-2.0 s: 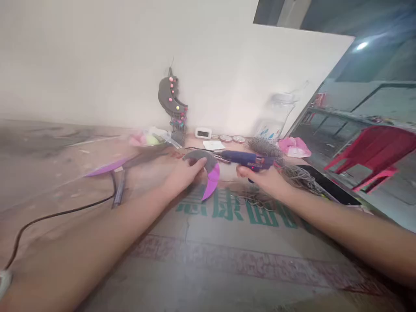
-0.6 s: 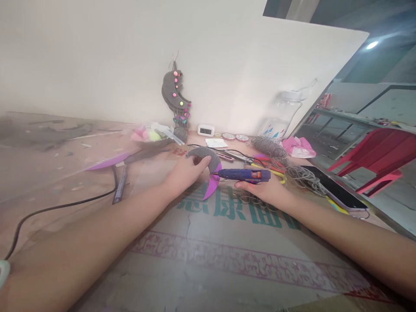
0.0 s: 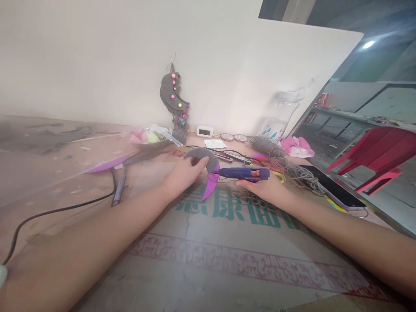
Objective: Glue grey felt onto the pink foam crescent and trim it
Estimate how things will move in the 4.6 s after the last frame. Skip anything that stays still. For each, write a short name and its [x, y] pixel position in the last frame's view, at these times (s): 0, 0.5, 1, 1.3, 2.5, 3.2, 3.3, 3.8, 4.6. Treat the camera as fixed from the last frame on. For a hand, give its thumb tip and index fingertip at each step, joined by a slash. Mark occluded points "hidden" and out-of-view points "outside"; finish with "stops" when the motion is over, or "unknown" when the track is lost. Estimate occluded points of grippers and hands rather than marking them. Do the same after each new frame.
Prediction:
blue hot glue gun: [245, 173] [246, 172] [248, 169] [248, 168] [253, 158] [235, 134] [232, 138] stops
right hand: [234, 181]/[237, 177] [235, 179]/[239, 176] [237, 176]/[241, 172] [237, 176]/[241, 170] [244, 164]/[248, 171] [237, 139]/[235, 138] [234, 142]/[233, 141] [238, 154]/[239, 154] [230, 168]/[232, 171]

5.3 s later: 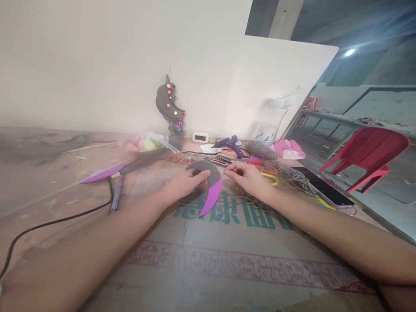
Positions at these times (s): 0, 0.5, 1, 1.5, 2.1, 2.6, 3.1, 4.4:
right hand: [225, 172]/[227, 176] [226, 171]/[227, 175] [226, 175]/[223, 175] [225, 174]/[224, 182] [226, 173]/[229, 175] [224, 176]/[224, 172] [225, 174]/[226, 180] [223, 178]/[220, 182]

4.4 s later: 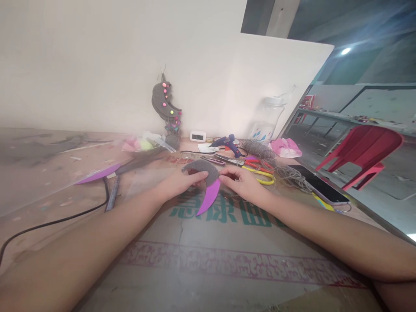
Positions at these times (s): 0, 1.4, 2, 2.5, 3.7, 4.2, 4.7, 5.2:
right hand: [220, 177]/[217, 181] [221, 170]/[221, 179] [222, 172]/[220, 176] [221, 176]/[218, 178] [220, 175]/[220, 174] [222, 175]/[218, 166] [221, 174]/[223, 178] [221, 176]/[217, 178]

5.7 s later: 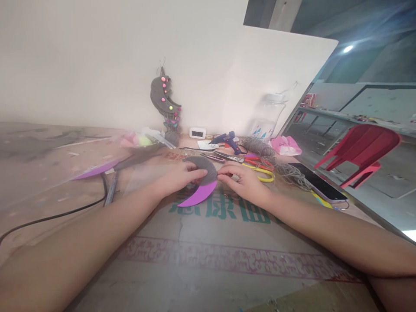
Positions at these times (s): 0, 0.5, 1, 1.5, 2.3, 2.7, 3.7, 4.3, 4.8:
left hand: [209, 172]/[204, 180] [210, 174]/[203, 182] [208, 169]/[200, 179] [208, 167]/[199, 178] [209, 166]/[200, 178] [211, 175]/[200, 182] [210, 169]/[204, 180] [207, 175]/[210, 162] [208, 167]/[209, 162]
right hand: [219, 177]/[216, 179] [219, 178]/[218, 182] [223, 168]/[219, 175] [219, 175]/[220, 177] [215, 174]/[214, 178] [215, 174]/[220, 183] [217, 171]/[221, 180] [215, 174]/[219, 183] [227, 155]/[225, 148]

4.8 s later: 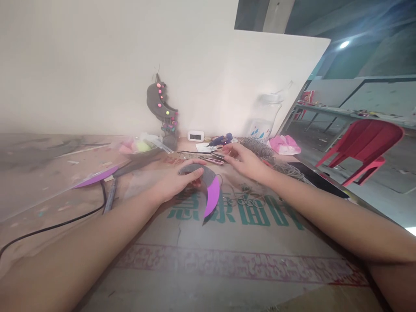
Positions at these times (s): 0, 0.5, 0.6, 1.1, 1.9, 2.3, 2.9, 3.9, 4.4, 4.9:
grey and pink foam crescent: [211, 179] [214, 177] [211, 176] [209, 179] [213, 183] [211, 186] [210, 187] [217, 176] [213, 185] [213, 188]
small metal thread snips: [216, 159] [210, 157] [210, 157] [217, 157] [222, 175] [221, 180] [221, 172] [223, 166] [226, 174] [228, 180]
left hand: [205, 171]/[206, 166] [206, 178]/[204, 170] [207, 176]/[205, 173] [201, 165]/[196, 177] [204, 170]/[203, 178] [203, 171]/[203, 178] [204, 171]/[201, 181] [207, 177]/[205, 172] [207, 176]/[206, 171] [210, 181]/[205, 186]
right hand: [224, 157]/[222, 151] [213, 161]/[211, 162] [214, 160]/[212, 162] [227, 155]/[219, 153] [228, 178]/[215, 174] [227, 181]/[215, 178] [228, 176]/[218, 170] [229, 170]/[222, 164] [225, 176]/[220, 171] [217, 184]/[221, 188]

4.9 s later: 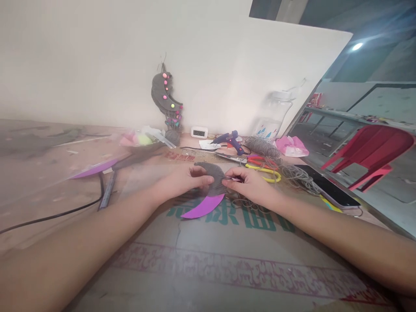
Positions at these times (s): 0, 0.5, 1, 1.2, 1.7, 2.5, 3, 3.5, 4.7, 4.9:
grey and pink foam crescent: [216, 187] [211, 181] [205, 170] [207, 169] [210, 168] [208, 169] [206, 171] [205, 169] [200, 167] [200, 165]
blue hot glue gun: [229, 138] [229, 138] [229, 138] [229, 138] [229, 138] [229, 138] [229, 138] [228, 138] [243, 175] [237, 176]
small metal thread snips: [233, 179] hidden hidden hidden hidden hidden hidden [236, 169] hidden hidden
left hand: [215, 179]/[208, 185] [211, 171]/[205, 179] [204, 159]/[196, 171] [204, 159]/[197, 171] [204, 160]/[199, 171] [211, 166]/[210, 169] [201, 163]/[195, 174] [201, 163]/[193, 174] [196, 162]/[189, 170] [195, 162]/[189, 170]
right hand: [221, 183]/[225, 187] [232, 168]/[224, 153] [219, 179]/[214, 164] [220, 174]/[215, 163] [223, 166]/[215, 165] [217, 171]/[218, 175] [213, 170]/[216, 175] [233, 147]/[234, 141] [232, 183]/[234, 180] [229, 188]/[231, 181]

